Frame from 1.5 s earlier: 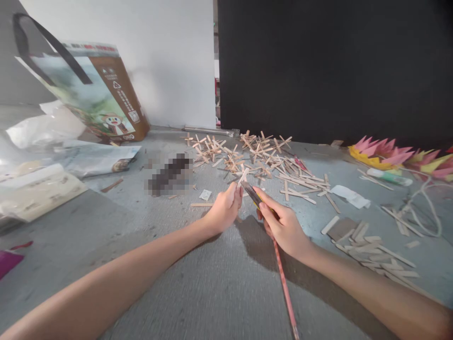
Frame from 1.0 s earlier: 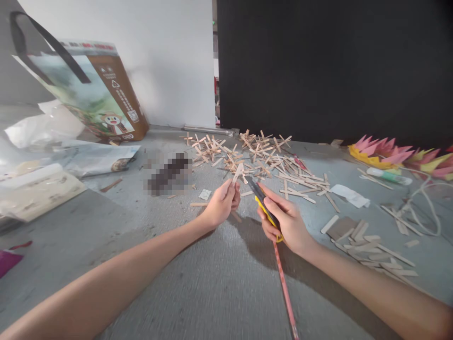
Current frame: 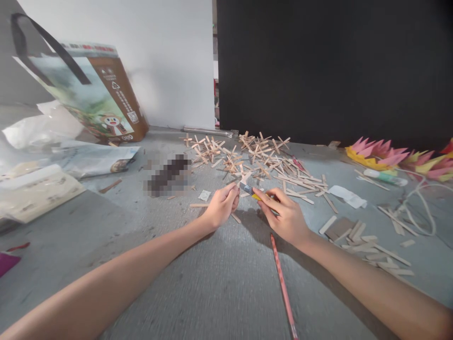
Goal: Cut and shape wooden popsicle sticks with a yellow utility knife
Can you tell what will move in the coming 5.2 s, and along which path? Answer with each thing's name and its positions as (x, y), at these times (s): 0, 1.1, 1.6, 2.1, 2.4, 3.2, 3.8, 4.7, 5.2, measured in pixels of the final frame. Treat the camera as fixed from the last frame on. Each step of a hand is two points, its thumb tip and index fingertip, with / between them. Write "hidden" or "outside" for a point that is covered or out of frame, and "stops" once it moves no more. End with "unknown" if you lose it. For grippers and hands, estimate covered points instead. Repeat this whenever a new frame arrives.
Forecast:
yellow and black utility knife: (255, 195) (259, 193) (254, 195) (255, 194) (260, 189) (260, 193) (266, 209) (271, 203) (264, 220)
wooden popsicle stick: (241, 182) (240, 183) (241, 181) (241, 181) (240, 183) (241, 185) (249, 207) (248, 188) (243, 183)
left hand: (240, 187)/(233, 200) (241, 187)/(234, 200) (241, 186)/(234, 199) (242, 186)/(234, 199) (241, 186)/(233, 200) (241, 189)/(235, 202) (247, 212)/(239, 219) (246, 198)/(239, 209) (239, 191)/(233, 203)
right hand: (263, 203)/(254, 189) (267, 201)/(258, 185) (263, 204)/(252, 190) (263, 204)/(253, 189) (267, 199)/(258, 183) (264, 202)/(258, 187) (266, 208)/(258, 204) (261, 206)/(262, 201) (259, 206)/(252, 198)

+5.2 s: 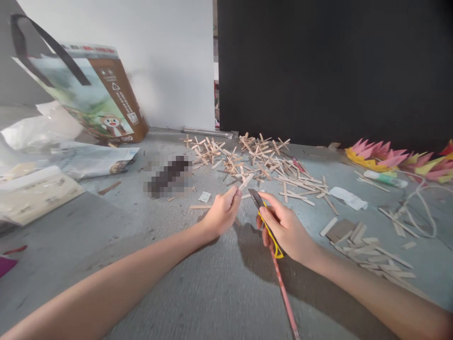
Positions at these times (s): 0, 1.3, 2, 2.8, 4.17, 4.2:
yellow and black utility knife: (265, 222) (266, 232) (268, 223) (269, 223) (260, 211) (260, 211)
wooden popsicle stick: (243, 185) (247, 190) (243, 187) (255, 195) (254, 200) (254, 199)
left hand: (240, 193)/(233, 205) (244, 201)/(239, 209) (242, 195)/(237, 206) (254, 216)/(258, 218) (251, 215)/(252, 224) (251, 215)/(252, 224)

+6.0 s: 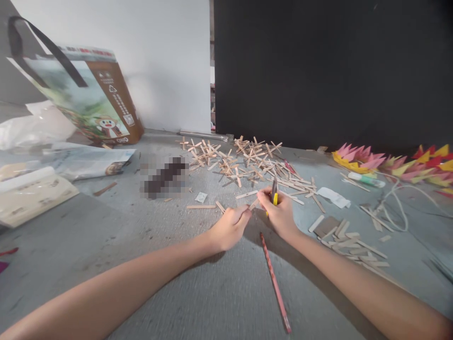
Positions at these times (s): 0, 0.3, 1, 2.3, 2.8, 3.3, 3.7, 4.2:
yellow and black utility knife: (274, 195) (267, 205) (278, 196) (271, 204) (253, 206) stops
wooden popsicle stick: (253, 205) (254, 202) (243, 194) (242, 188) (244, 190) (247, 192) stops
left hand: (249, 211)/(243, 225) (248, 208)/(245, 223) (242, 195)/(241, 195) (243, 196)/(246, 204) (244, 197)/(241, 210) (247, 200)/(247, 212) (248, 199)/(242, 213) (250, 202)/(246, 215)
right hand: (258, 195)/(260, 202) (251, 206)/(257, 212) (262, 194)/(264, 203) (258, 202)/(257, 198) (256, 210)/(245, 200) (261, 206)/(248, 197) stops

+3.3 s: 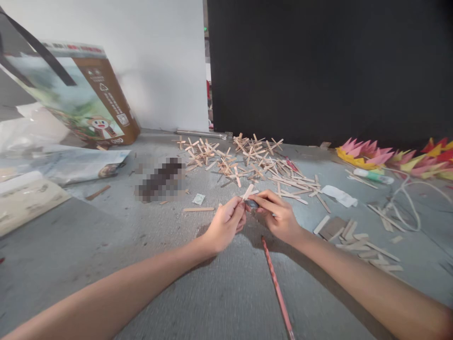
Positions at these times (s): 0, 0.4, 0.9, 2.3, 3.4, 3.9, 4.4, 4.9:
left hand: (246, 202)/(247, 214) (247, 201)/(241, 216) (250, 204)/(246, 218) (251, 205)/(245, 217) stops

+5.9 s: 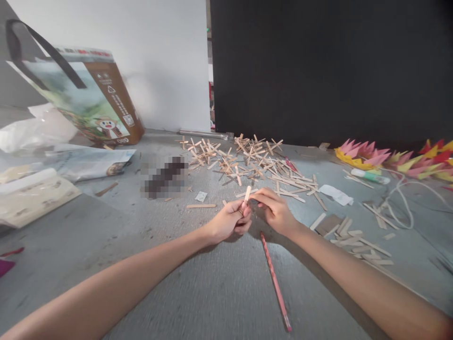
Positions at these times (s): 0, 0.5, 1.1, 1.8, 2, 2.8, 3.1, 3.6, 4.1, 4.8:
yellow and black utility knife: (254, 204) (254, 207) (255, 207) (254, 208) (255, 209) (275, 194) (266, 207) (260, 230) (262, 216) (248, 257)
wooden popsicle stick: (247, 195) (247, 199) (249, 198) (247, 198) (248, 198) (232, 183) (241, 183) (235, 222) (235, 232) (230, 236)
left hand: (251, 214)/(243, 215) (252, 213)/(244, 220) (250, 218)/(244, 219) (253, 209)/(247, 221) (254, 212)/(247, 222) (241, 191)/(239, 206) (244, 190)/(254, 198) (235, 221)/(231, 228) (226, 236)/(233, 242) (228, 234)/(230, 242)
right hand: (261, 203)/(247, 202) (258, 206)/(246, 205) (256, 206)/(249, 206) (255, 206)/(250, 209) (256, 206)/(251, 210) (270, 192)/(261, 194) (249, 216)/(254, 214) (254, 241)/(267, 245) (265, 232)/(260, 225) (248, 268)/(242, 239)

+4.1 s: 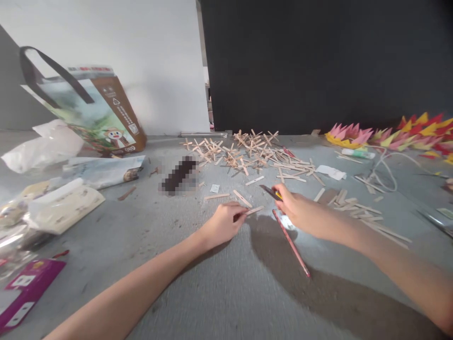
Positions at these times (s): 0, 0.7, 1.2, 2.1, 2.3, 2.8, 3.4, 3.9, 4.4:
yellow and black utility knife: (273, 194) (267, 227) (264, 227) (259, 226) (258, 223) (259, 228) (256, 223) (256, 220) (259, 228)
right hand: (278, 205)/(272, 201) (269, 235)/(260, 214) (265, 235)/(255, 218) (267, 240)/(252, 226) (266, 238)/(251, 221) (268, 243)/(253, 224) (267, 241)/(251, 225) (265, 239)/(254, 217) (264, 241)/(255, 216)

